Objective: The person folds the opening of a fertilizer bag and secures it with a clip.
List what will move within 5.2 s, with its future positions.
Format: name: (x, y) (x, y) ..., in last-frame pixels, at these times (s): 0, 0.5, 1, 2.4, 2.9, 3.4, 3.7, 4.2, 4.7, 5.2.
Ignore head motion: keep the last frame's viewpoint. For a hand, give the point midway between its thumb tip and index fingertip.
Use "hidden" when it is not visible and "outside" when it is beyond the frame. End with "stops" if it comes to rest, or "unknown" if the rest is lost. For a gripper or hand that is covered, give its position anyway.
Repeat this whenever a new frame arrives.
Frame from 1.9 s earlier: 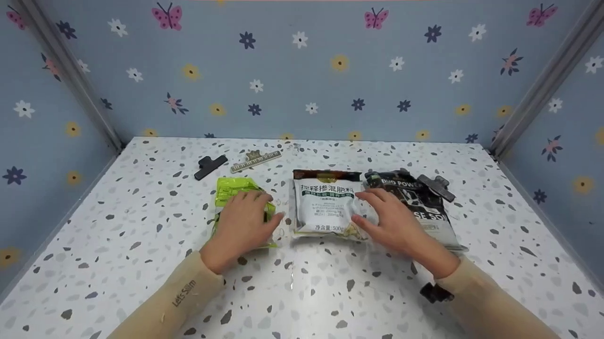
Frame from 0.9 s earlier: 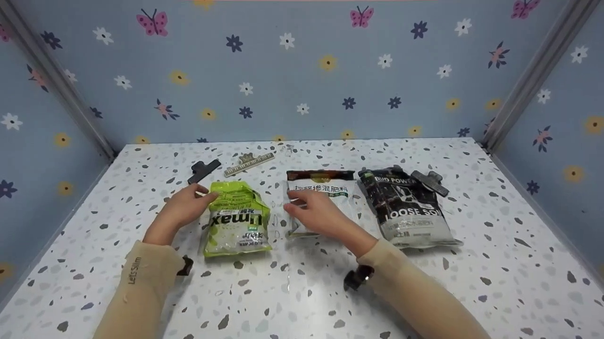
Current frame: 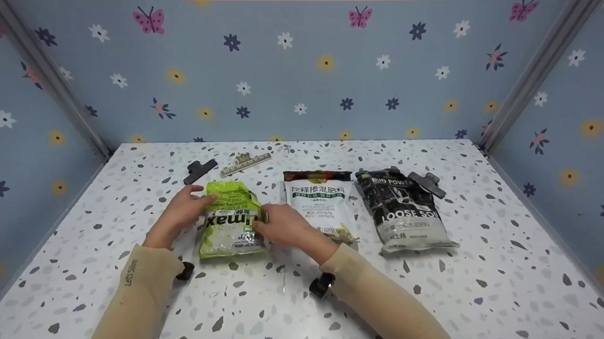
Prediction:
left hand: (204, 186) (198, 182) (198, 179) (193, 166) (191, 167) (200, 164) (217, 167) (223, 173) stops
right hand: (250, 221) (249, 208) (249, 203) (253, 200) (254, 198) (258, 199) (254, 195) (250, 202) (234, 185) (227, 181)

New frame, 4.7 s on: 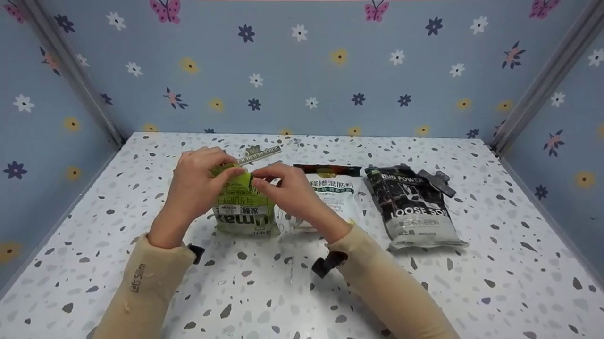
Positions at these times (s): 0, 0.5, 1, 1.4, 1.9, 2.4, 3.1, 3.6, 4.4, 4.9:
left hand: (236, 166) (235, 164) (234, 162) (234, 162) (234, 163) (228, 160) (191, 144) (198, 153) (199, 156) (204, 158)
right hand: (245, 175) (239, 171) (249, 180) (257, 186) (259, 188) (257, 190) (259, 185) stops

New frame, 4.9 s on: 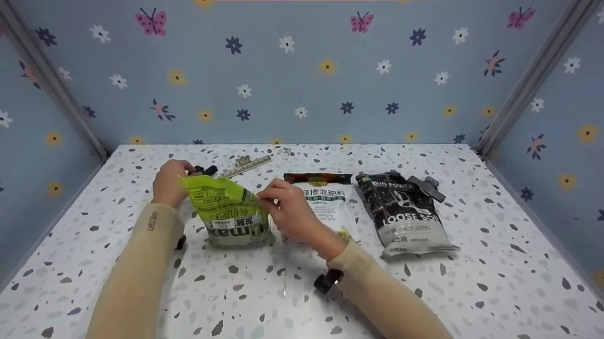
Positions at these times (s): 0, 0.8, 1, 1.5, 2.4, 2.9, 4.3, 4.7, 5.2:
black plastic bag clip: (204, 171) (190, 159) (187, 153) (198, 151) (240, 172) (246, 183) stops
left hand: (192, 170) (180, 151) (177, 147) (191, 135) (239, 160) (248, 169) (255, 180) (235, 168) (193, 166)

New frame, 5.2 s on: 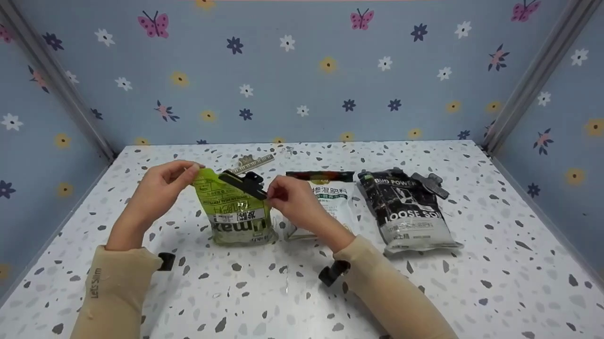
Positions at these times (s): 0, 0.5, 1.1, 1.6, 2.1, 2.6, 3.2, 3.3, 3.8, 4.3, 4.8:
black plastic bag clip: (244, 184) (247, 175) (247, 173) (252, 175) (254, 179) (257, 182) stops
left hand: (195, 166) (205, 168) (206, 172) (212, 180) (214, 183) (219, 188) (219, 193) (218, 193) (210, 177) (269, 160) (285, 179)
right hand: (262, 197) (261, 197) (256, 201) (258, 202) (258, 203) (259, 203) (258, 214) (259, 215) (281, 196) (332, 177) (343, 177)

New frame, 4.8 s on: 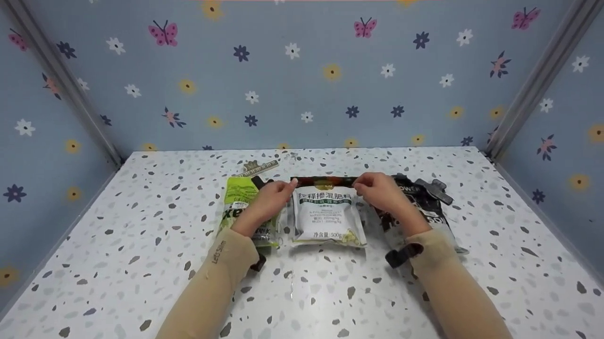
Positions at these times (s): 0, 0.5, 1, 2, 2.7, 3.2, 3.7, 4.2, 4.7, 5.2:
white fertilizer bag with green top: (326, 212) (326, 211) (326, 211) (327, 204) (327, 199) (328, 192) (328, 191) (326, 195) stops
left hand: (290, 184) (291, 188) (294, 188) (288, 170) (286, 165) (286, 160) (285, 160) (273, 163) (279, 153) (287, 162)
right hand: (347, 182) (346, 189) (346, 185) (352, 172) (357, 168) (361, 163) (365, 165) (363, 166) (365, 166) (366, 170)

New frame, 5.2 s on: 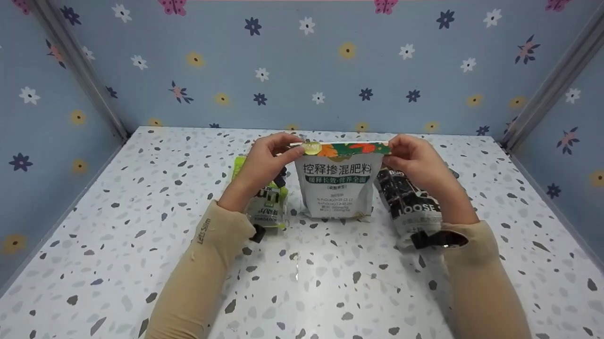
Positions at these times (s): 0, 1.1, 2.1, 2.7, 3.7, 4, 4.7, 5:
left hand: (298, 143) (297, 145) (301, 146) (300, 147) (300, 148) (293, 144) (257, 125) (249, 134)
right hand: (379, 155) (339, 148) (308, 147) (334, 150) (367, 150) stops

